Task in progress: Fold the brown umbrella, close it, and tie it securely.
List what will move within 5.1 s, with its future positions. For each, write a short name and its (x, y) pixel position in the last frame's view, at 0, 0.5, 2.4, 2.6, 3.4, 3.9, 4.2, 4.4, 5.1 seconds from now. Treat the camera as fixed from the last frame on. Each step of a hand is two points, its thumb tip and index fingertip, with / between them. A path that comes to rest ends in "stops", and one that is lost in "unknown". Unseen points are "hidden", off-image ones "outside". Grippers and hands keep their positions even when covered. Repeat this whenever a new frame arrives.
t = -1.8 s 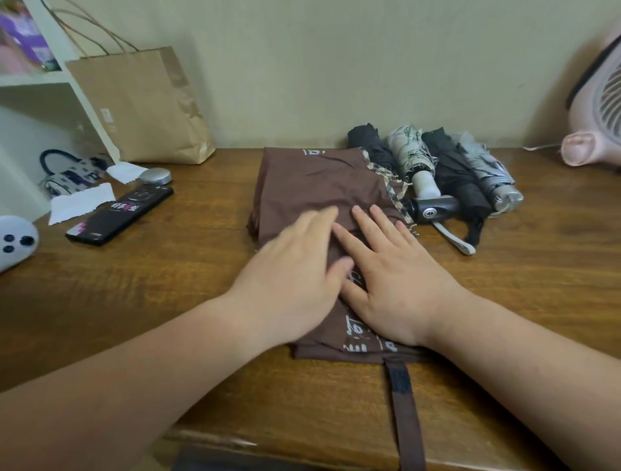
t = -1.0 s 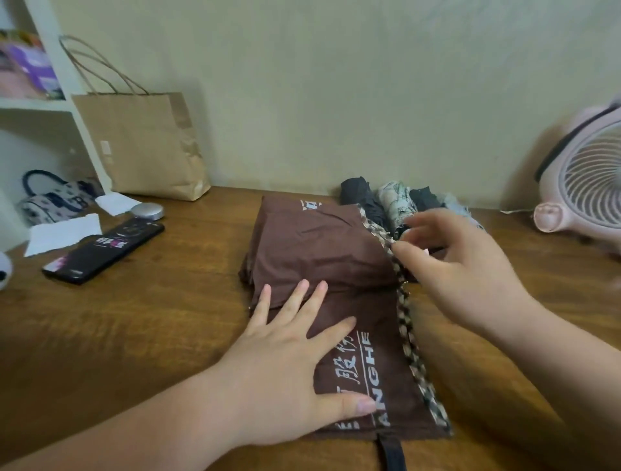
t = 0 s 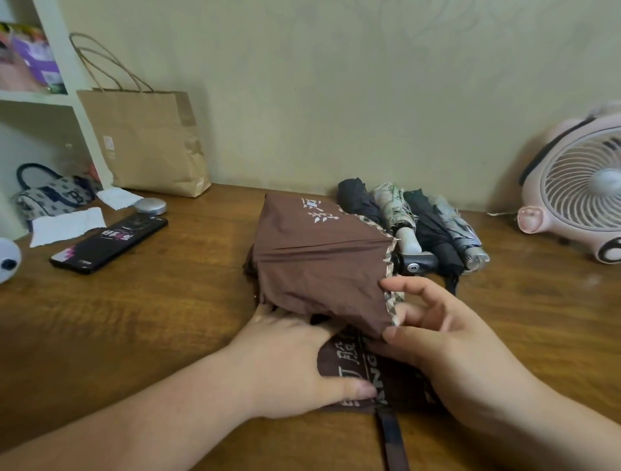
brown folding umbrella: (328, 282) (337, 282) (331, 274) (328, 276) (330, 276) (325, 280) (328, 274) (328, 272) (343, 278)
left hand: (375, 385)/(359, 310) (316, 379)/(319, 366) unknown
right hand: (375, 340)/(375, 290) (397, 350)/(397, 355) (308, 292)/(321, 246) (332, 299)/(342, 250) (321, 362)/(342, 299) (322, 370)/(355, 313) (324, 366)/(354, 315) (323, 366)/(351, 314) (346, 381)/(332, 296)

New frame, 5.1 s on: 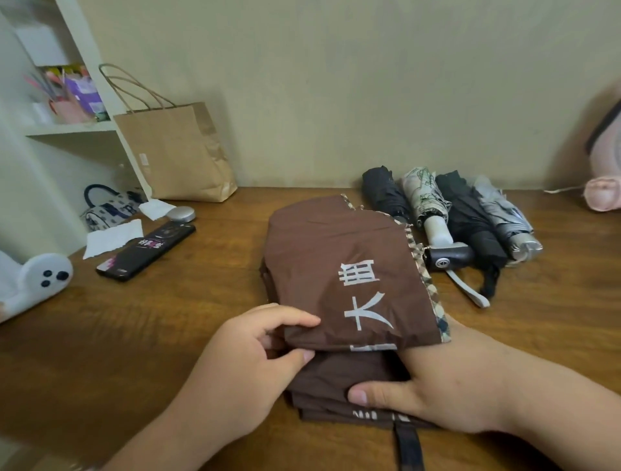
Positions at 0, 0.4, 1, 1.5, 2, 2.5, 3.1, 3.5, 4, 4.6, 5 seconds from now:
brown folding umbrella: (347, 280) (346, 287) (341, 289) (342, 285) (336, 285) (336, 283) (345, 279) (343, 281) (345, 276) (329, 285) (338, 288)
left hand: (307, 355)/(324, 318) (310, 358)/(317, 339) (318, 338)/(292, 374) (350, 366)/(380, 331) (353, 387)/(379, 331) (364, 328)/(310, 346) (355, 338)/(353, 286) (363, 345)/(355, 286) (375, 357)/(356, 286) (369, 351)/(350, 288) (354, 362)/(340, 307)
right hand: (346, 394)/(330, 300) (442, 347)/(439, 328) (411, 354)/(434, 386) (411, 346)/(447, 380) (296, 326)/(314, 268) (342, 321)/(373, 259) (362, 325)/(371, 255) (357, 192)/(362, 195) (332, 166)/(342, 177) (370, 230)/(368, 224) (402, 336)/(401, 333)

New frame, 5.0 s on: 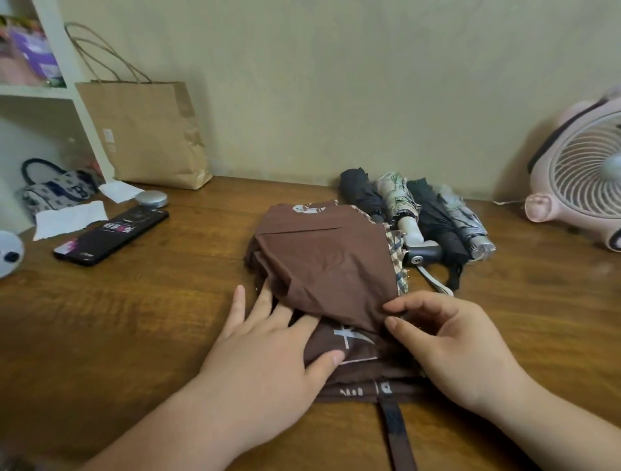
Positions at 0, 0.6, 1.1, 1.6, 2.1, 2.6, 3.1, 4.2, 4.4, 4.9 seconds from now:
brown folding umbrella: (330, 277) (335, 282) (333, 282) (331, 281) (330, 278) (328, 281) (333, 280) (325, 266) (321, 267) (331, 286)
left hand: (347, 343)/(328, 295) (294, 280)/(275, 262) (311, 308)/(301, 325) (370, 317)/(350, 247) (356, 332)/(357, 260) (325, 379)/(305, 371) (354, 320)/(334, 266) (370, 352)/(360, 285) (370, 349)/(360, 284) (362, 348)/(350, 290)
right hand: (386, 320)/(387, 317) (386, 316)/(391, 315) (390, 334)/(379, 322) (395, 345)/(382, 333) (295, 262)/(304, 228) (333, 284)/(350, 232) (335, 285)/(350, 235) (325, 135)/(323, 145) (350, 134)/(347, 130) (377, 307)/(377, 304)

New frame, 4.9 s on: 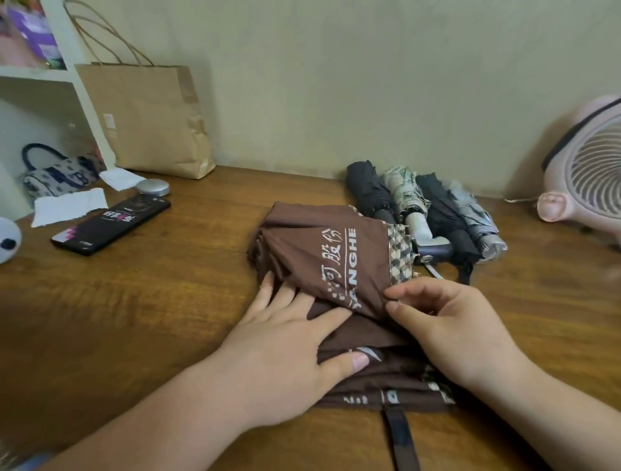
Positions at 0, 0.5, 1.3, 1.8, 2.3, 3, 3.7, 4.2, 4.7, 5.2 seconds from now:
brown folding umbrella: (338, 284) (343, 285) (343, 283) (339, 282) (340, 282) (337, 272) (328, 273) (335, 267) (342, 293) (345, 293)
left hand: (369, 350)/(357, 288) (301, 250)/(272, 238) (308, 286)/(309, 259) (370, 270)/(344, 217) (368, 289)/(351, 213) (356, 300)/(365, 255) (374, 310)/(374, 263) (374, 307)/(373, 253) (370, 312)/(345, 300) (310, 230)/(275, 213)
right hand: (385, 306)/(385, 303) (384, 307)/(389, 310) (387, 313)/(385, 307) (391, 323)/(384, 311) (324, 222)/(316, 207) (360, 274)/(358, 224) (329, 185)/(339, 192) (334, 125)/(332, 123) (380, 288)/(381, 275) (376, 296)/(383, 286)

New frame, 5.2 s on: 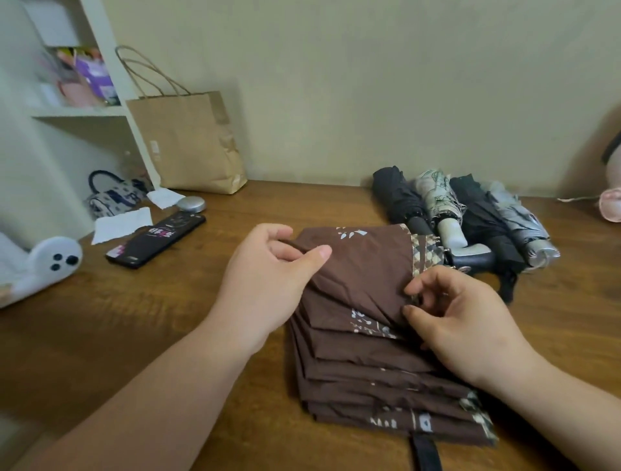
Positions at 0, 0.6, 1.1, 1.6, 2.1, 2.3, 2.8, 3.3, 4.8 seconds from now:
brown folding umbrella: (369, 306) (369, 309) (368, 307) (370, 305) (367, 306) (368, 304) (376, 303) (373, 300) (379, 295)
left hand: (330, 242)/(296, 226) (319, 262)/(286, 218) (327, 283)/(331, 297) (354, 315)/(380, 279) (322, 333)/(331, 321) (342, 275)/(346, 240) (353, 311)/(363, 251) (358, 318)/(334, 240) (360, 291)/(333, 269)
right hand: (404, 309)/(410, 299) (421, 305)/(407, 292) (426, 306)/(407, 293) (430, 304)/(416, 297) (431, 318)/(406, 309) (432, 318)/(407, 309) (438, 313)/(419, 308) (341, 266)/(348, 236) (365, 177)/(361, 166)

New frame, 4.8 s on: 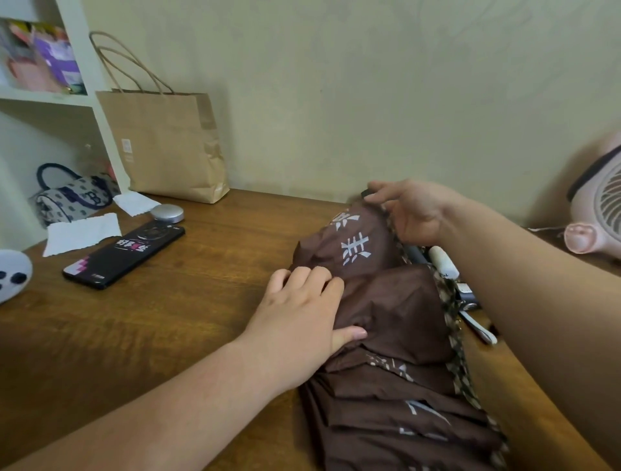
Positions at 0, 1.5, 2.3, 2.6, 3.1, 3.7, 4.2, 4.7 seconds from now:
brown folding umbrella: (378, 325) (396, 354) (402, 356) (405, 361) (407, 357) (413, 364) (417, 362) (415, 254)
left hand: (365, 324)/(330, 295) (329, 312)/(316, 343) (360, 343)/(390, 293) (373, 357)/(371, 297) (381, 344)/(359, 316) (399, 333)/(371, 345) (415, 369)/(379, 331) (394, 250)/(401, 225)
right hand: (365, 201)/(359, 188) (421, 297)/(420, 293) (442, 309)/(422, 304) (360, 286)/(378, 309) (404, 368)/(392, 299) (404, 350)/(379, 291) (436, 365)/(397, 312) (437, 269)/(433, 230)

